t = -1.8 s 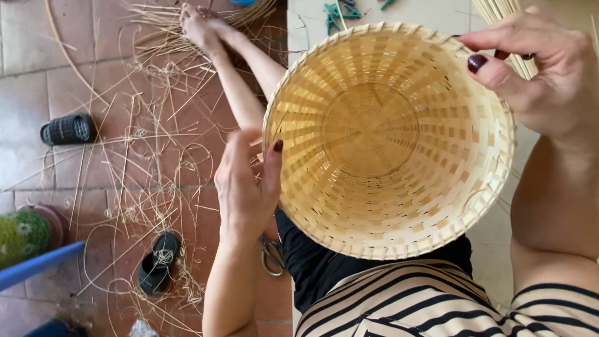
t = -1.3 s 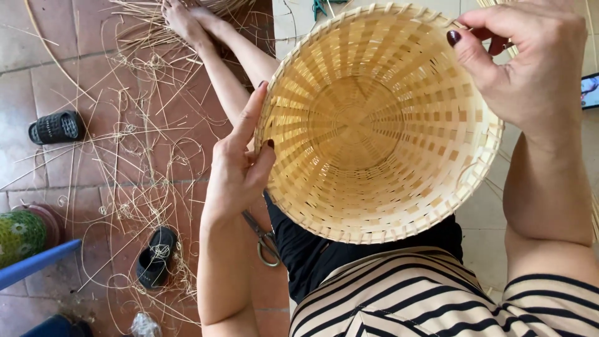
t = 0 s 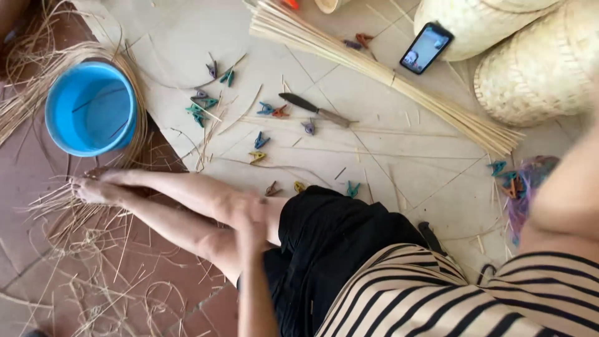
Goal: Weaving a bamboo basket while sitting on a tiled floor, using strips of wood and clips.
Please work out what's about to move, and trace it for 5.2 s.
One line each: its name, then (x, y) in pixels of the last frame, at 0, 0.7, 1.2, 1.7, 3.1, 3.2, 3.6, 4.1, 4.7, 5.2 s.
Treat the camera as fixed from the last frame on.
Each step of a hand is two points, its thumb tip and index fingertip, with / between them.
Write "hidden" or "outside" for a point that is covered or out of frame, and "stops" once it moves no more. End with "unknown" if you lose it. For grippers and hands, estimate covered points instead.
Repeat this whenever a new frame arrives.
left hand: (246, 193)/(192, 187) (272, 201)/(268, 190) (271, 205)/(266, 193) (271, 203)/(267, 193) (277, 202)/(271, 192) stops
right hand: (393, 145)/(388, 138) (431, 141)/(428, 132) (437, 157)/(433, 147) (391, 144)/(388, 136) (337, 125)/(337, 120) (338, 123)/(338, 112) (353, 121)/(348, 107) (344, 146)/(346, 136) (348, 135)/(347, 132) (326, 139)/(326, 135)

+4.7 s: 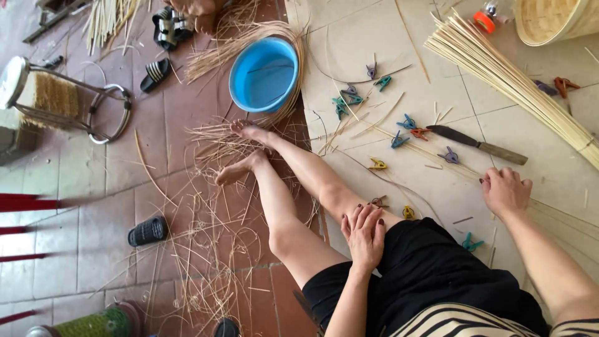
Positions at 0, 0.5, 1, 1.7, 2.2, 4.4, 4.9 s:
woven bamboo basket with smooth hoop rim: (557, 19) (557, 19) (557, 19) hidden hidden (550, 43) (439, 144)
left hand: (381, 224)/(379, 211) (379, 222)/(378, 210) (377, 224)/(373, 210) (355, 222)/(347, 205) (358, 221)/(350, 205) (334, 209)/(336, 198) (373, 169)/(357, 134)
right hand: (486, 185)/(487, 180) (458, 179)/(460, 175) (415, 202)/(408, 195) (437, 176)/(433, 170) (490, 151)/(498, 138) outside (517, 137)/(522, 125)

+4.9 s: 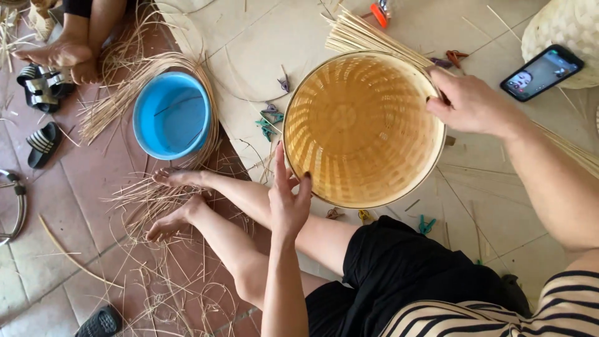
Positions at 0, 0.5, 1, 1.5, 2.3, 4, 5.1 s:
woven bamboo basket with smooth hoop rim: (363, 129) (326, 162) (238, 195) (217, 196) (218, 201) (232, 210) (258, 206)
left hand: (307, 175)/(279, 143) (269, 206)/(247, 179) (218, 251)/(191, 235) (202, 255)/(171, 241) (207, 257)/(178, 245) (207, 282)/(148, 272) (190, 219)/(181, 212)
right hand: (432, 100)/(433, 86) (384, 139)/(373, 115) (388, 113)/(375, 110) (386, 85)/(382, 80) (462, 100)/(456, 75) unknown

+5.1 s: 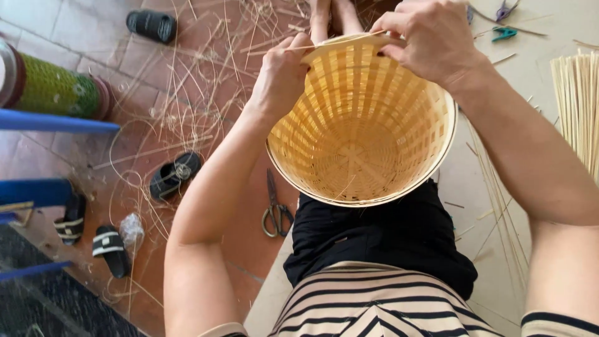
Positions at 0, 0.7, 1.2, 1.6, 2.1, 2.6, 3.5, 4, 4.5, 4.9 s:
woven bamboo basket with smooth hoop rim: (361, 122) (355, 125) (348, 145) (349, 151) (352, 143) (356, 148) (353, 147) (356, 153) (355, 149) (358, 147)
thin bamboo binding strip: (342, 42) (337, 69) (375, 50) (322, 53) (364, 21) (363, 35) (361, 58) (349, 66) (354, 69) (344, 70)
left hand: (305, 63)/(309, 48) (296, 77)/(302, 52) (290, 99)/(298, 72) (289, 104)/(303, 81) (293, 96)/(304, 75) (295, 99)/(307, 70) (304, 95)/(312, 76) (300, 91)/(312, 79) (296, 93)/(310, 82) (301, 92)/(305, 78)
right hand: (381, 45)/(381, 36) (384, 45)/(379, 41) (366, 68)/(368, 65) (367, 71)/(370, 70) (373, 47)/(369, 46) (440, 33)/(416, 30) (446, 19)/(421, 30) (378, 53)/(356, 61) (368, 80)/(353, 71) (354, 74)/(336, 73)

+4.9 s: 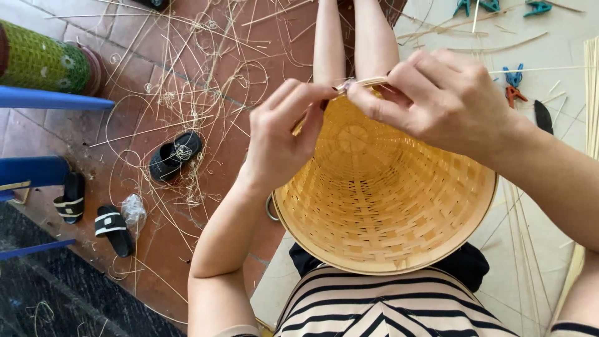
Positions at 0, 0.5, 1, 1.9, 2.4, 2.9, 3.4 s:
woven bamboo basket with smooth hoop rim: (384, 176) (383, 172) (380, 169) (375, 174) (377, 174) (377, 154) (376, 154)
thin bamboo binding strip: (374, 81) (366, 70) (365, 70) (396, 94) (404, 70) (376, 81) (384, 86)
left hand: (317, 102)/(326, 88) (319, 96)/(322, 89) (315, 103)/(321, 95) (322, 114)/(322, 107) (327, 114)/(337, 89) (316, 90)/(323, 66) (318, 109)/(323, 87)
right hand: (385, 85)/(363, 83) (371, 75)/(347, 74) (373, 78)/(342, 77) (464, 76)/(420, 76) (428, 85)/(418, 67) (400, 57)/(398, 50) (392, 79)/(391, 72)

